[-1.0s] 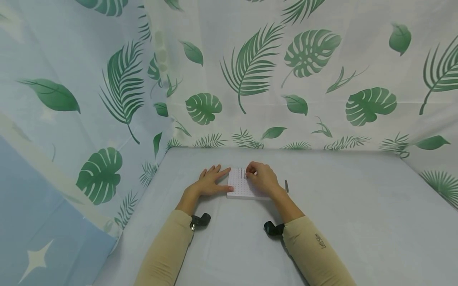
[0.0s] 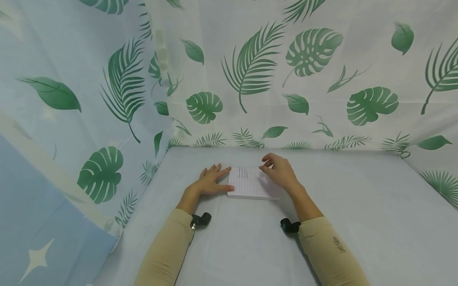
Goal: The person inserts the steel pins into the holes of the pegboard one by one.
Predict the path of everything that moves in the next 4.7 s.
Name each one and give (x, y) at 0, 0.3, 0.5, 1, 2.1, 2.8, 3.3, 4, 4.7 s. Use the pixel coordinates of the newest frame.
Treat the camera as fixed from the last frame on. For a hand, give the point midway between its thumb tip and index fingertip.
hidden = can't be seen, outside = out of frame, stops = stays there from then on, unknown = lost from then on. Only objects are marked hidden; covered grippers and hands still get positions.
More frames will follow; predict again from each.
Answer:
thin steel pin: hidden hidden hidden hidden hidden (289, 185) (290, 184) (291, 178) (290, 165)
right hand: (269, 163) (278, 161) (282, 160) (289, 163) (296, 181) (297, 185) (298, 184) (300, 179) (297, 164)

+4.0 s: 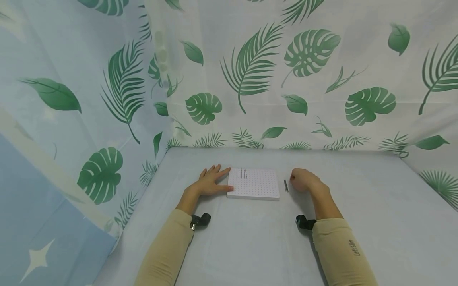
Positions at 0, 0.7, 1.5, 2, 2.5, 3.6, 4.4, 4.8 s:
thin steel pin: (291, 178) (289, 165) (281, 162) (271, 161) (260, 163) (250, 172) stops
right hand: (299, 179) (296, 164) (287, 162) (276, 160) (264, 163) (256, 172) stops

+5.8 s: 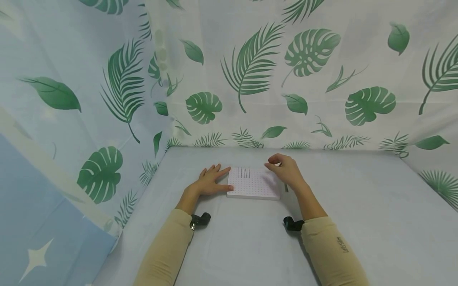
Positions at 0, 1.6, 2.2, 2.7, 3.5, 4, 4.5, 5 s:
thin steel pin: hidden (287, 184) (287, 184) (289, 182) (290, 176) (288, 165) (284, 162) (275, 161)
right hand: (274, 162) (295, 182) (294, 183) (297, 181) (299, 177) (296, 164) (289, 163) (280, 161)

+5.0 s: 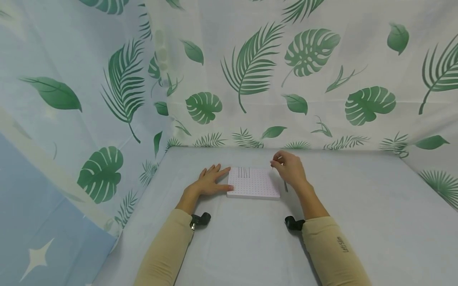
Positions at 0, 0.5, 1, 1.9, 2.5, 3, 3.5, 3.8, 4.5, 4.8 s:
thin steel pin: (275, 161) (267, 157) (256, 167) (253, 172) stops
right hand: (280, 161) (271, 157) (262, 165) (260, 171) (259, 172) (259, 173) (260, 173) (267, 168) (283, 164) (287, 165)

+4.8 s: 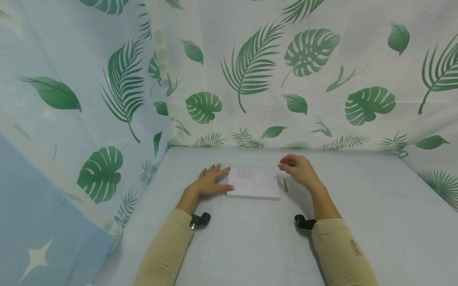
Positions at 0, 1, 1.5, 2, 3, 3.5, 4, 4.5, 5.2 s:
thin steel pin: hidden (286, 185) (286, 185) (287, 183) (290, 176) (287, 164) (279, 161) (267, 162) (256, 171)
right hand: (287, 165) (294, 182) (294, 183) (294, 183) (299, 176) (294, 163) (282, 160) (270, 163) (263, 170)

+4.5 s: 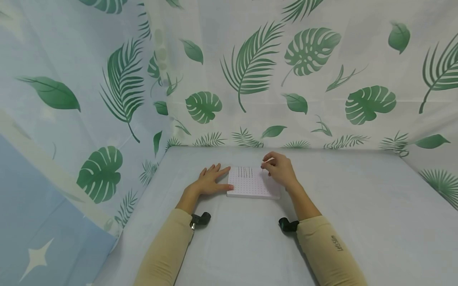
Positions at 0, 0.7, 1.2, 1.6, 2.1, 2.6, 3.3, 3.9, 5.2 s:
thin steel pin: (267, 161) (256, 170) stops
right hand: (270, 163) (263, 169) (263, 170) (262, 172) (262, 172) (262, 173) (279, 165) (288, 167) (294, 182)

